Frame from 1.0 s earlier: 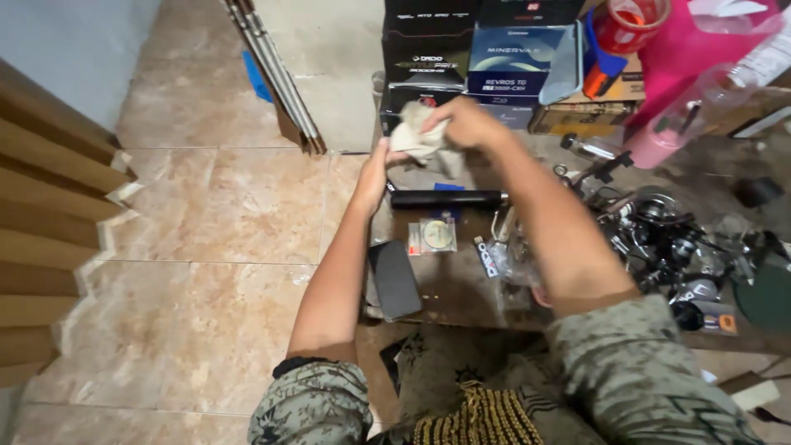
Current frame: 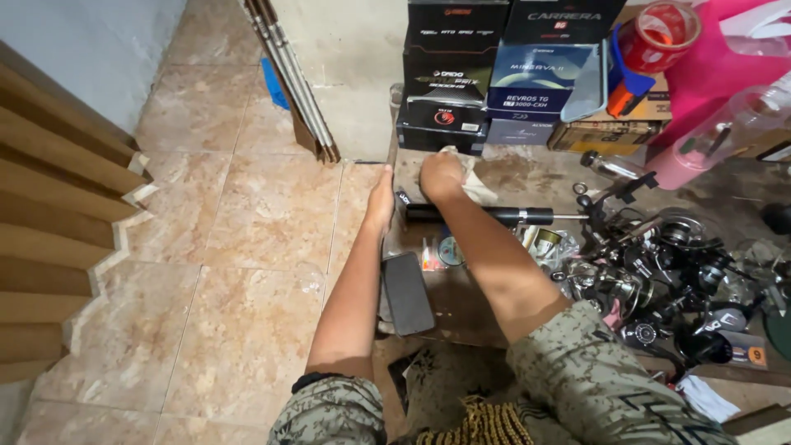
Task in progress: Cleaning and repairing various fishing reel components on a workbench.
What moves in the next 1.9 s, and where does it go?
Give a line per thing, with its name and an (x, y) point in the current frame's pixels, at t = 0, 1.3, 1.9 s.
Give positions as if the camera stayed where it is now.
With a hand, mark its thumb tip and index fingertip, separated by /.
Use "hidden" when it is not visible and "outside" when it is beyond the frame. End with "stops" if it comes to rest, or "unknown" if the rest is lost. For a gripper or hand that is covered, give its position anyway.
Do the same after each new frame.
off-white cleaning cloth: (471, 180) (456, 178) (577, 205)
left hand: (386, 167)/(392, 170) (418, 174)/(422, 180) (464, 187)/(459, 179)
right hand: (433, 174)/(437, 175) (463, 174)/(462, 173) (578, 194)/(585, 173)

